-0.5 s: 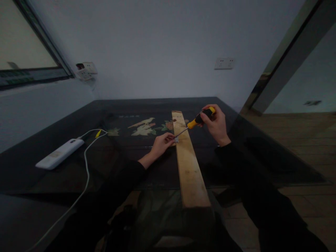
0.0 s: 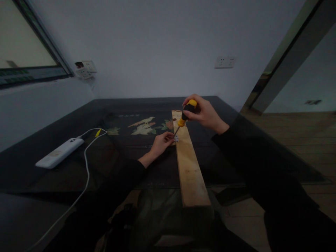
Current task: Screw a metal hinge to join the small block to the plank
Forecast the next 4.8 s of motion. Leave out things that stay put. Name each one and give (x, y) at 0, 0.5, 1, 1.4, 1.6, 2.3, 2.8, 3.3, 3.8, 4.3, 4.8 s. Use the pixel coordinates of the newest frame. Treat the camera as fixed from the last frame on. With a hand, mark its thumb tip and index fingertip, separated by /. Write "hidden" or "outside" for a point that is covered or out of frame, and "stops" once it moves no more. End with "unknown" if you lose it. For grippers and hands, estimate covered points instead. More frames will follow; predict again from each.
yellow and black screwdriver: (183, 120) (169, 120) (169, 121) (168, 120) (168, 120) (166, 119) (167, 120) (167, 120) (164, 122) stops
left hand: (174, 140)/(174, 137) (174, 140)/(174, 138) (171, 148)/(173, 136) stops
right hand: (183, 113)/(184, 106) (158, 117)/(160, 107) (159, 115)/(161, 106) (157, 114)/(159, 105) (157, 113)/(158, 104) (162, 116)/(155, 107) (157, 113)/(157, 106) (159, 113)/(158, 107) (155, 113)/(153, 109) (150, 115)/(153, 107) (154, 118)/(148, 112)

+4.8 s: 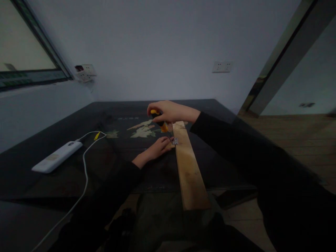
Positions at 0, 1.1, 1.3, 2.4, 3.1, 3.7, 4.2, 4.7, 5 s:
right hand: (154, 121)/(149, 116) (151, 118)/(145, 118) (148, 119)/(147, 118) (149, 114)/(149, 116) (153, 114)/(151, 112) (156, 114)/(152, 111) (158, 118)/(153, 110) stops

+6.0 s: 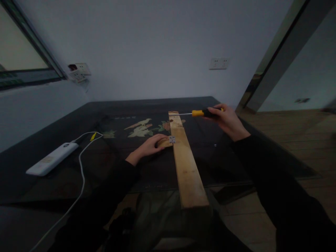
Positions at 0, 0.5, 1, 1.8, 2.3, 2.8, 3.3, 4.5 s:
yellow and black screwdriver: (200, 113) (208, 137) (218, 135) (218, 135) (220, 135) (223, 135) stops
wooden plank with hinged block: (183, 155) (183, 155) (183, 155) (183, 155) (183, 155) (184, 154) (188, 152) (204, 142)
left hand: (165, 147)/(168, 138) (164, 142)/(167, 136) (164, 141)/(168, 137) (164, 140)/(168, 137) (171, 155)/(173, 150) (183, 162)/(181, 147) (189, 160)/(188, 143) unknown
right hand: (207, 109)/(215, 109) (214, 140)/(214, 136) (220, 141)/(217, 138) (218, 141)/(219, 135) (218, 140)/(219, 134) (192, 153)/(191, 143) (195, 151)/(194, 142) (207, 142)/(204, 137)

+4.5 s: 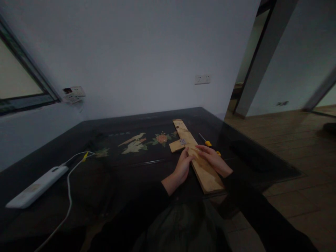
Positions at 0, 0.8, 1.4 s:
right hand: (197, 152)/(195, 147) (210, 152)/(205, 145) (211, 149)/(208, 144)

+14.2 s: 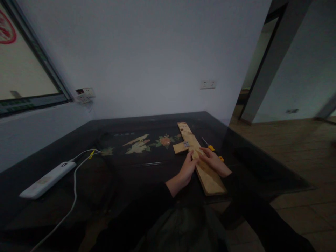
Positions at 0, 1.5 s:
wooden plank with hinged block: (197, 155) (181, 166)
left hand: (200, 160)/(196, 149) (181, 179)/(180, 164)
right hand: (199, 155)/(198, 149) (182, 172)/(180, 162)

